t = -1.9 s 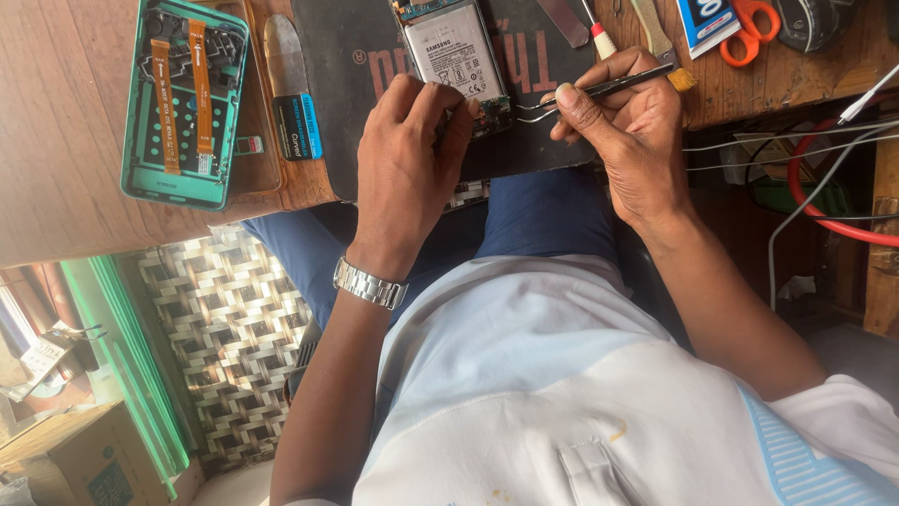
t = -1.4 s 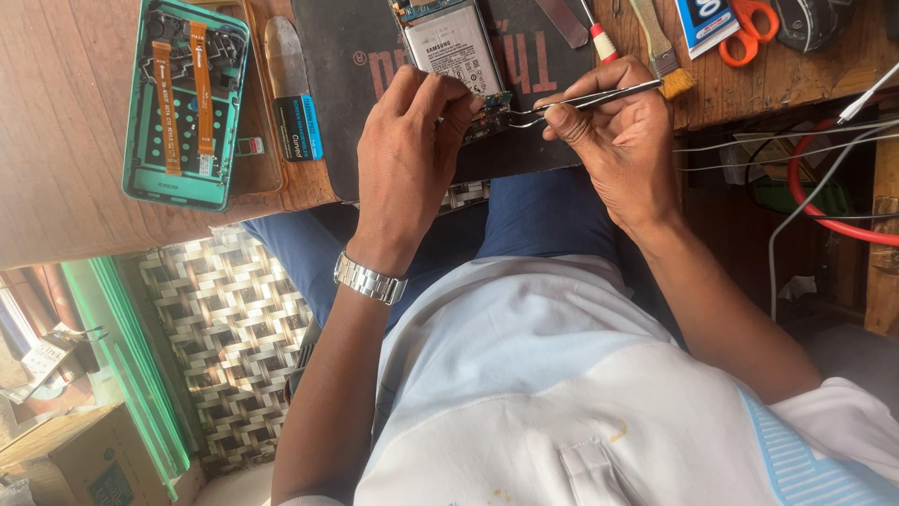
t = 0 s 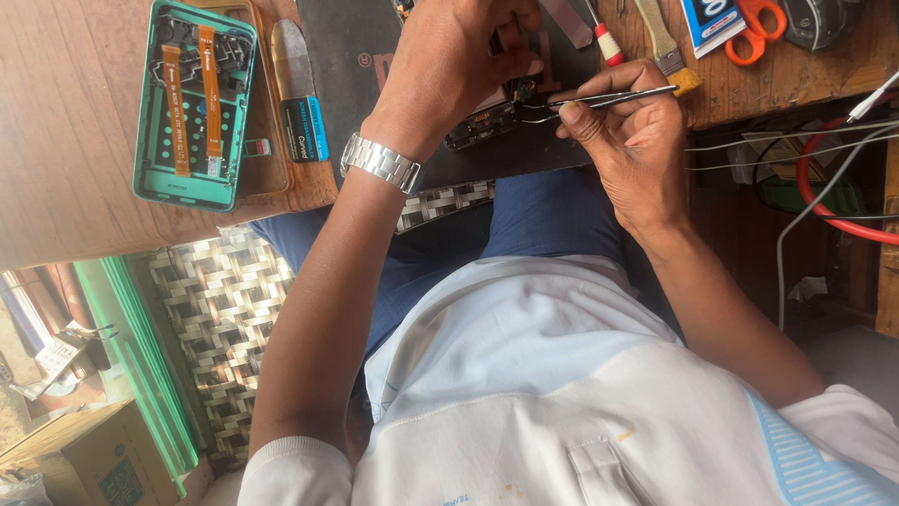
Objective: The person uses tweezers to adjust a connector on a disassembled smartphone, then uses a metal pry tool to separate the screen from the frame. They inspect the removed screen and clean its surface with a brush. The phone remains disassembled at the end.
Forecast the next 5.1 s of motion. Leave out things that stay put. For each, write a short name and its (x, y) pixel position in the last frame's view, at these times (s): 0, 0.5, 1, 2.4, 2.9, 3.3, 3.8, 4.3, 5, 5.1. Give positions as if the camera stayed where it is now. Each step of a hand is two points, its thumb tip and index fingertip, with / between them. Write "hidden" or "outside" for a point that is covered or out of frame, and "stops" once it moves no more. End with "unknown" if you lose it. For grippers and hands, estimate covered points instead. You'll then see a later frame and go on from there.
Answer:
opened Samsung phone frame with battery: (478, 98) (478, 98) (452, 59) (453, 50) stops
curved metal tweezers: (601, 100) (575, 118) (571, 109) (567, 126) (569, 120) (564, 130) (574, 110) (578, 98) stops
left hand: (550, 49)/(536, 20) (480, 55)/(468, 39) (468, 160)/(442, 116) (465, 144)/(442, 113) stops
right hand: (563, 106)/(584, 90) (540, 125)/(556, 110) (534, 113)/(550, 98) (541, 126)/(549, 109) (543, 120)/(552, 107) (538, 126)/(543, 116) (549, 111)/(557, 99) (551, 105)/(558, 89) (548, 101)/(555, 88) (549, 98)/(553, 86)

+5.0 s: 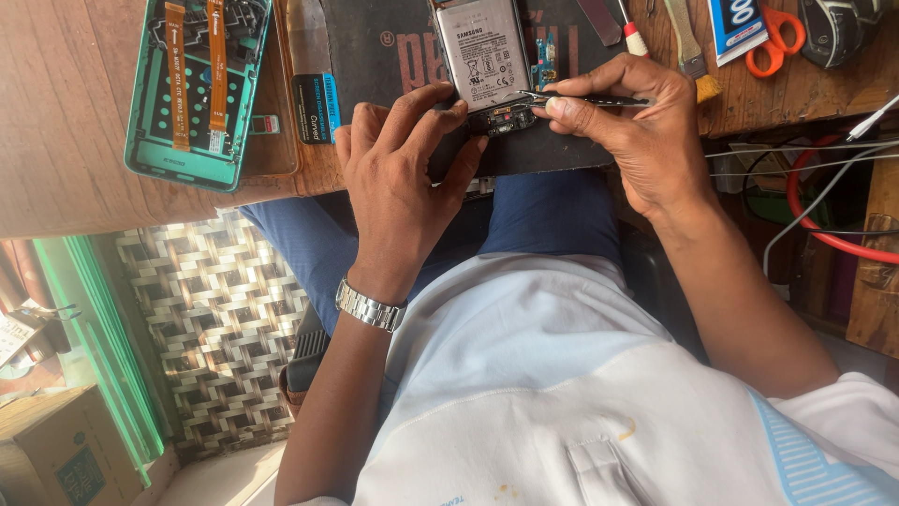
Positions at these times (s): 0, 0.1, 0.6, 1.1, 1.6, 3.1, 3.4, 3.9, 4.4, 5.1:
curved metal tweezers: (584, 100) (584, 98) (582, 99) (581, 101) (595, 110) (669, 45) (620, 70) (562, 78) (661, 32) (659, 13)
left hand: (479, 141)/(459, 113) (481, 141)/(461, 112) (477, 143)/(492, 110) (480, 143)/(495, 114) (477, 158)/(498, 121) (478, 160)/(497, 119) (478, 161)/(495, 120) (479, 157)/(499, 117) (475, 157)/(497, 116) (455, 80)/(408, 25)
right hand: (558, 106)/(566, 93) (559, 103)/(564, 91) (558, 106)/(567, 91) (558, 110)/(568, 92) (560, 113)/(569, 93) (661, 32)/(672, 14) (598, 74)/(611, 63) (545, 78)/(558, 76) (653, 32)/(675, 24) (656, 30)/(657, 11)

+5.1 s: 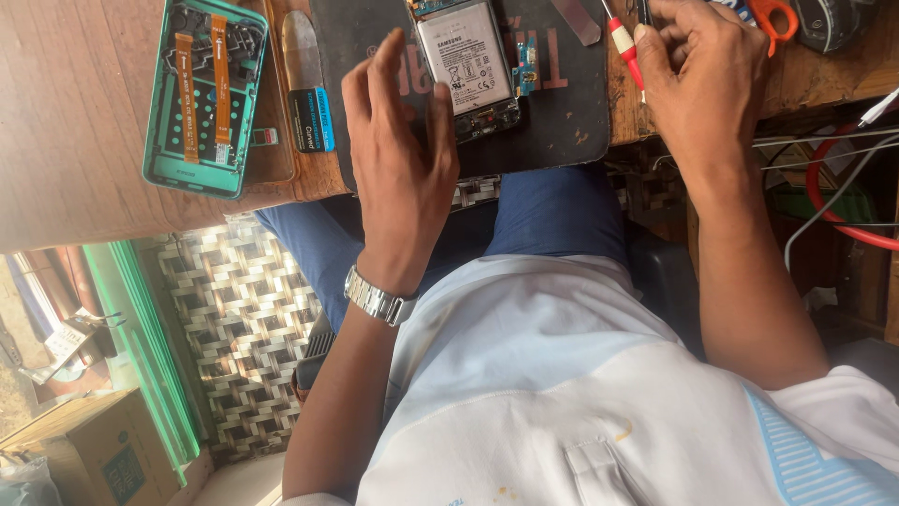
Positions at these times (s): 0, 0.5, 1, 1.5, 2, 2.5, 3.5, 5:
opened Samsung phone frame with battery: (464, 56) (490, 69) (487, 78) (454, 54) (443, 54) (435, 64) (454, 62) (454, 61)
curved metal tweezers: (645, 14) (656, 12) (657, 17) (665, 8) stops
left hand: (443, 88)/(395, 38) (505, 8)/(419, 3) (511, 14)/outside outside (441, 49)/outside (445, 103)/outside (460, 69)/outside (462, 73)/outside
right hand: (647, 31)/(647, 12) (657, 23)/(662, 29) (648, 31)/(662, 20) (550, 87)/(548, 65) (516, 103)/(500, 68) (480, 104)/(474, 40) outside (444, 9)/outside

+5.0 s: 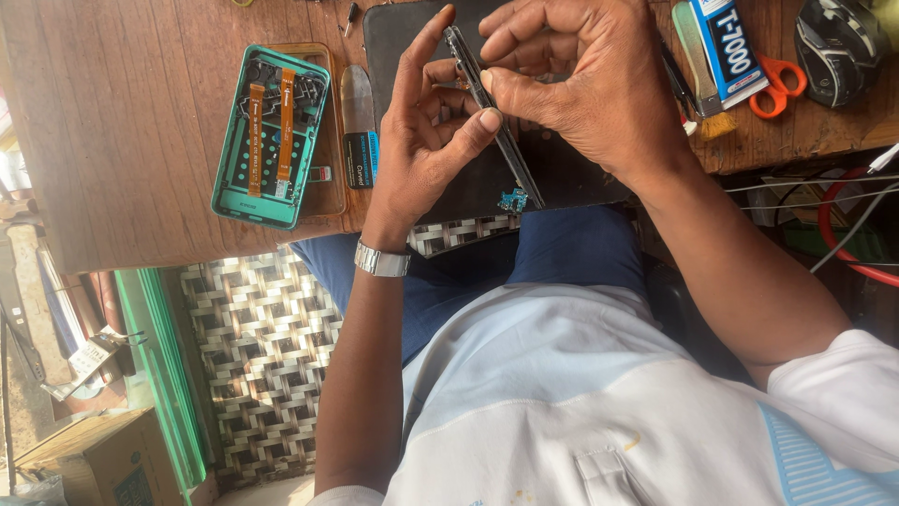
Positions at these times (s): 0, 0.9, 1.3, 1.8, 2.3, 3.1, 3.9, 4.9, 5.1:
opened Samsung phone frame with battery: (493, 115) (503, 113) (505, 117) (509, 110) (515, 112) (477, 104) (476, 133) (524, 184) (528, 186)
black phone screen with yellow backing: (499, 112) (510, 84) (516, 86) (531, 89) (542, 91) (494, 82) (484, 109) (538, 166) (542, 167)
flat metal pry tool: (595, 65) (595, 65) (595, 65) (595, 65) (595, 65) (595, 65) (595, 65) (556, 63) (551, 65)
left hand: (498, 124)/(439, 21) (518, 125)/(450, 24) (520, 126)/(455, 22) (533, 123)/(462, 29) (558, 128)/(476, 20) (527, 122)/(448, 47) (524, 134)/(478, 122) (587, 211)/(554, 169) (586, 214)/(558, 171)
right hand: (489, 76)/(498, 52) (525, 75)/(512, 18) (523, 75)/(483, 25) (538, 78)/(509, 26) (555, 79)/(530, 24) (527, 96)/(493, 59) (717, 44)/(718, 20) (562, 83)/(574, 71) (556, 85)/(567, 81)

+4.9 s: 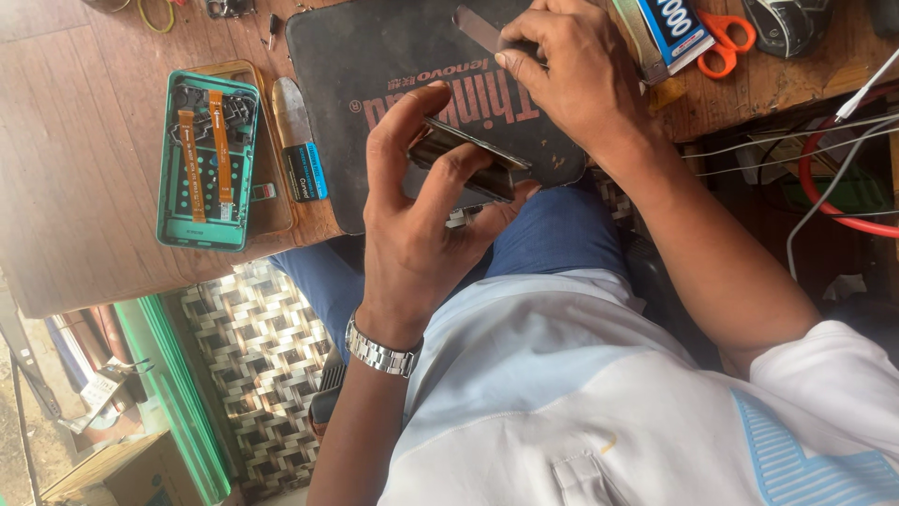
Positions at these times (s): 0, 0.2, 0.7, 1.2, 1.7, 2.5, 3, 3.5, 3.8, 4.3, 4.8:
opened Samsung phone frame with battery: (461, 171) (467, 173) (472, 174) (469, 183) (469, 184) (471, 184) (473, 199) (477, 202) (479, 199) (477, 190) (474, 182)
black phone screen with yellow backing: (472, 150) (478, 150) (483, 149) (483, 157) (485, 160) (485, 160) (486, 169) (489, 169) (492, 165) (490, 157) (487, 147)
flat metal pry tool: (492, 38) (488, 41) (535, 18) (596, 79) (541, 174) (534, 177) (516, 161) (511, 153) (512, 155) (512, 149) (521, 150)
left hand: (533, 191)/(487, 151) (533, 194)/(493, 152) (530, 189)/(496, 156) (528, 197)/(496, 155) (552, 212)/(494, 151) (551, 208)/(499, 152) (544, 206)/(500, 159) (539, 204)/(504, 159) (540, 200)/(506, 157) (543, 192)/(506, 146) (539, 187)/(503, 147)
right hand: (503, 58)/(514, 44) (499, 62)/(510, 56) (514, 12)/(524, 29) (591, 105)/(600, 82) (549, 199)/(544, 165) (549, 204)/(544, 174) (544, 197)/(533, 160) (555, 191)/(523, 148) (555, 191)/(525, 141) (559, 187)/(531, 141) (546, 179)/(532, 143)

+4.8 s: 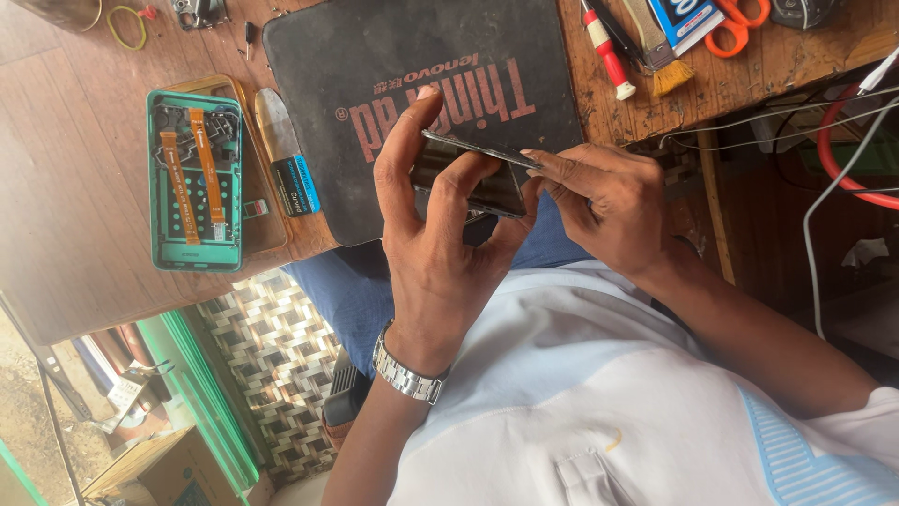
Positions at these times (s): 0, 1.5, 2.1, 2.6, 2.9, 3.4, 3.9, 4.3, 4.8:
opened Samsung phone frame with battery: (468, 195) (457, 207) (457, 206) (454, 204) (430, 207) (303, 141) (405, 89) (447, 110) (452, 96)
black phone screen with yellow backing: (479, 159) (474, 166) (473, 164) (470, 158) (440, 163) (394, 164) (427, 100) (487, 174) (484, 194)
flat metal pry tool: (514, 157) (504, 151) (504, 152) (508, 153) (582, 133) (553, 136) (543, 98) (571, 153) (582, 190)
left hand: (534, 194)/(495, 160) (532, 200)/(484, 162) (532, 200)/(487, 159) (524, 191)/(478, 160) (494, 185)/(444, 157) (357, 188)/(332, 138) (391, 148)/(440, 109) (469, 179)/(481, 172) (421, 150)/(449, 107)
right hand: (542, 179)/(526, 146) (548, 163)/(519, 145) (546, 160)/(519, 142) (540, 168)/(524, 149) (572, 142)/(568, 124) (543, 145)/(537, 133) (512, 130)/(522, 105) (520, 174)/(528, 151) (556, 184)/(529, 180)

